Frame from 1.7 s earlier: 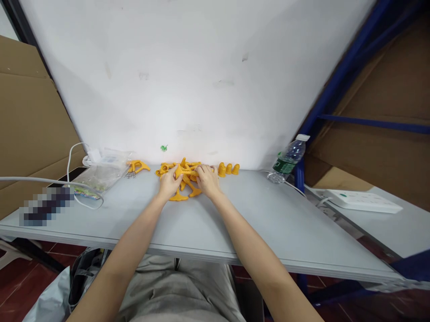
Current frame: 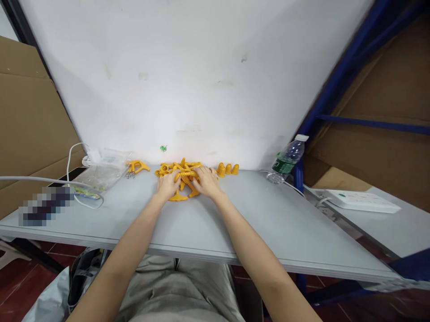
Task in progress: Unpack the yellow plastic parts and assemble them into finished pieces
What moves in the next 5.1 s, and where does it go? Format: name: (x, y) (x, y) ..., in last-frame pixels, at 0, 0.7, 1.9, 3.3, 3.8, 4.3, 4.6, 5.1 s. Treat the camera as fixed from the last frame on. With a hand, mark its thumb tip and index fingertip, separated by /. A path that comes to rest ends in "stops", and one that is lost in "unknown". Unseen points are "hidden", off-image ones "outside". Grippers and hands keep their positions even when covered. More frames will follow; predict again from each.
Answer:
yellow T-handle corkscrew: (177, 175) (162, 168) (154, 163) (144, 167) (147, 168) (148, 172) stops
yellow plastic sleeve: (196, 175) (227, 167) (230, 171) stops
yellow T-handle corkscrew: hidden (204, 174) (204, 174) (204, 174) (208, 165) (203, 167) (187, 161) (180, 169)
yellow plastic sleeve: hidden (212, 178) (212, 178) (212, 177) (217, 170) (214, 168) (201, 165) (193, 171)
left hand: (178, 178)/(180, 172) (165, 173)/(167, 168) (158, 174)/(159, 164) (144, 176)/(147, 171) (146, 172)/(148, 168) (163, 172)/(166, 165) (175, 173)/(175, 162) (176, 174)/(178, 167)
right hand: (194, 178)/(190, 171) (224, 168)/(226, 162) (227, 181)/(225, 176) (212, 180)/(211, 176) (218, 174)/(208, 170) (217, 171)/(208, 164) (209, 171)/(201, 161) (194, 175)/(190, 168)

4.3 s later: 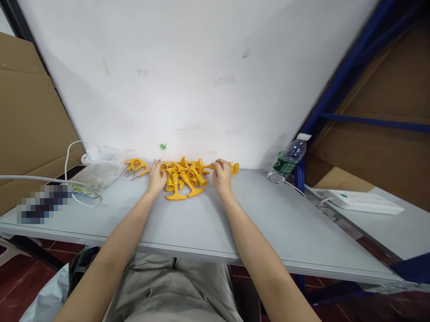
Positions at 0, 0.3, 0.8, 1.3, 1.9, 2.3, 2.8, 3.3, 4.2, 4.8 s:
yellow T-handle corkscrew: (202, 165) (186, 160) (179, 168) (179, 170) (179, 171) (177, 174) (176, 176) (172, 173) (146, 162) (145, 164)
yellow plastic sleeve: (214, 167) (200, 164) (192, 170) (192, 171) (193, 172) (194, 171) (199, 170) (204, 169) (238, 172) (237, 172)
left hand: (162, 171)/(165, 164) (174, 172)/(174, 160) (175, 173)/(177, 166) (177, 174)/(177, 167) (177, 175)/(177, 168) (177, 176)/(178, 169) (176, 178)/(176, 171) (170, 175)/(170, 169) (150, 170)/(153, 163) (147, 174)/(151, 168)
right hand: (217, 170)/(208, 163) (208, 169)/(201, 160) (193, 174)/(189, 166) (192, 174)/(189, 167) (193, 175)/(189, 168) (199, 174)/(192, 169) (201, 173)/(193, 169) (202, 171)/(197, 166) (236, 181)/(234, 178) (234, 181)/(231, 178)

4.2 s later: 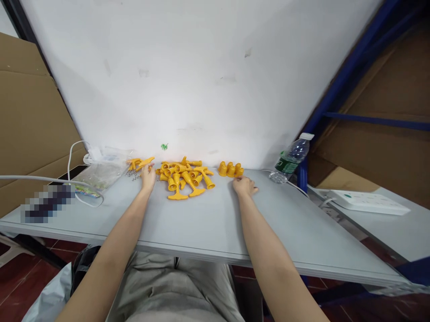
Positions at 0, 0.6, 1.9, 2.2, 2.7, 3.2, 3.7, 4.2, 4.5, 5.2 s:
yellow T-handle corkscrew: hidden hidden (187, 162) (181, 170) (178, 173) (177, 176) (175, 175) (158, 165) (152, 166) (147, 162)
yellow plastic sleeve: hidden hidden (200, 167) (191, 174) (193, 174) (198, 172) (205, 171) (227, 173) (223, 171) (217, 169)
left hand: (152, 170)/(154, 163) (148, 174)/(153, 167) (176, 172)/(181, 162) (175, 173)/(178, 165) (177, 176)/(179, 169) (178, 178)/(178, 170) (176, 176)/(176, 171) (159, 168)/(159, 166) (157, 168)/(155, 163) (151, 166)/(152, 166)
right hand: (237, 180)/(236, 178) (235, 181)/(233, 178) (201, 171)/(200, 167) (191, 177)/(187, 171) (194, 176)/(190, 170) (197, 174)/(192, 170) (205, 172)/(201, 169) (224, 172)/(226, 174) (222, 176)/(222, 176) (215, 177)/(212, 174)

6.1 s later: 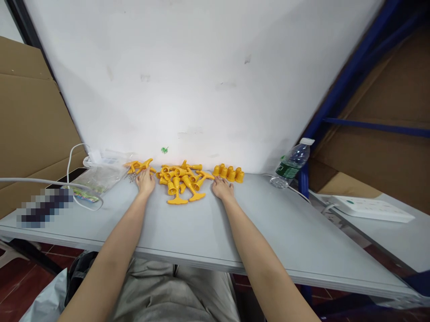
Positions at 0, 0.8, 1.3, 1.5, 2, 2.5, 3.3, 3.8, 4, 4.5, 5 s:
yellow T-handle corkscrew: hidden (201, 179) (208, 169) (198, 162) (179, 174) (177, 177) (156, 164) (148, 167) stops
yellow plastic sleeve: hidden (207, 185) (206, 181) (202, 175) (191, 175) (196, 176) (226, 177) (221, 175) stops
left hand: (151, 176)/(150, 167) (147, 176)/(147, 171) (157, 171)/(160, 163) (172, 175)/(175, 164) (176, 177)/(179, 171) (176, 178)/(179, 172) (157, 169)/(157, 167) (155, 167)/(147, 162) (147, 167)/(147, 163) (147, 170)/(150, 173) (142, 167)/(147, 169)
right hand: (215, 182)/(214, 177) (207, 179)/(202, 176) (205, 178)/(203, 175) (199, 176)/(200, 169) (192, 179)/(186, 172) (199, 178)/(193, 174) (223, 179)/(224, 180) (218, 183)/(217, 182) stops

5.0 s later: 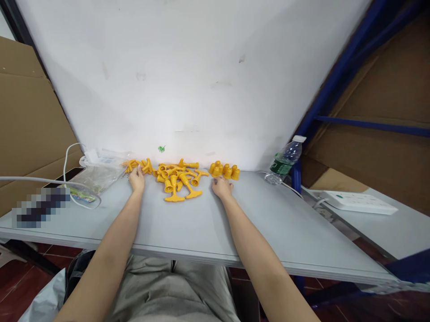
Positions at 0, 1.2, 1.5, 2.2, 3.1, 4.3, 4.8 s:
yellow T-handle corkscrew: hidden (196, 166) (176, 163) (173, 176) (172, 179) (144, 164) (144, 164)
yellow plastic sleeve: hidden (206, 172) (188, 169) (185, 177) (186, 178) (226, 175) (224, 174)
left hand: (139, 166)/(144, 168) (152, 173)/(153, 168) (173, 173)/(174, 163) (172, 178)/(176, 171) (172, 180)/(176, 172) (154, 169)/(150, 160) (144, 167)/(147, 164)
right hand: (214, 180)/(211, 178) (205, 176)/(206, 174) (194, 174)/(189, 166) (187, 178)/(185, 175) (188, 179)/(186, 175) (222, 175)/(224, 177) (222, 177)/(220, 180)

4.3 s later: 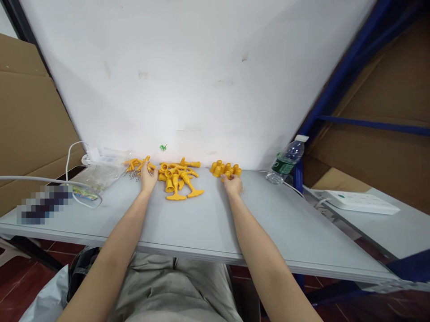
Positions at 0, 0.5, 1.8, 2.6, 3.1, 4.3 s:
yellow T-handle corkscrew: (183, 163) (183, 163) (186, 161) (181, 172) (177, 166) (173, 178)
yellow plastic sleeve: (195, 165) (195, 165) (196, 165) (192, 174) (189, 174) (188, 178)
left hand: (156, 168)/(151, 159) (146, 166)/(148, 163) (153, 176)/(154, 172) (183, 177)/(186, 169) (176, 172)/(181, 163) (174, 180)/(176, 172)
right hand: (223, 174)/(226, 176) (224, 176)/(221, 179) (195, 166)/(196, 164) (194, 176)/(191, 173) (190, 177)/(186, 170) (188, 181)/(185, 175)

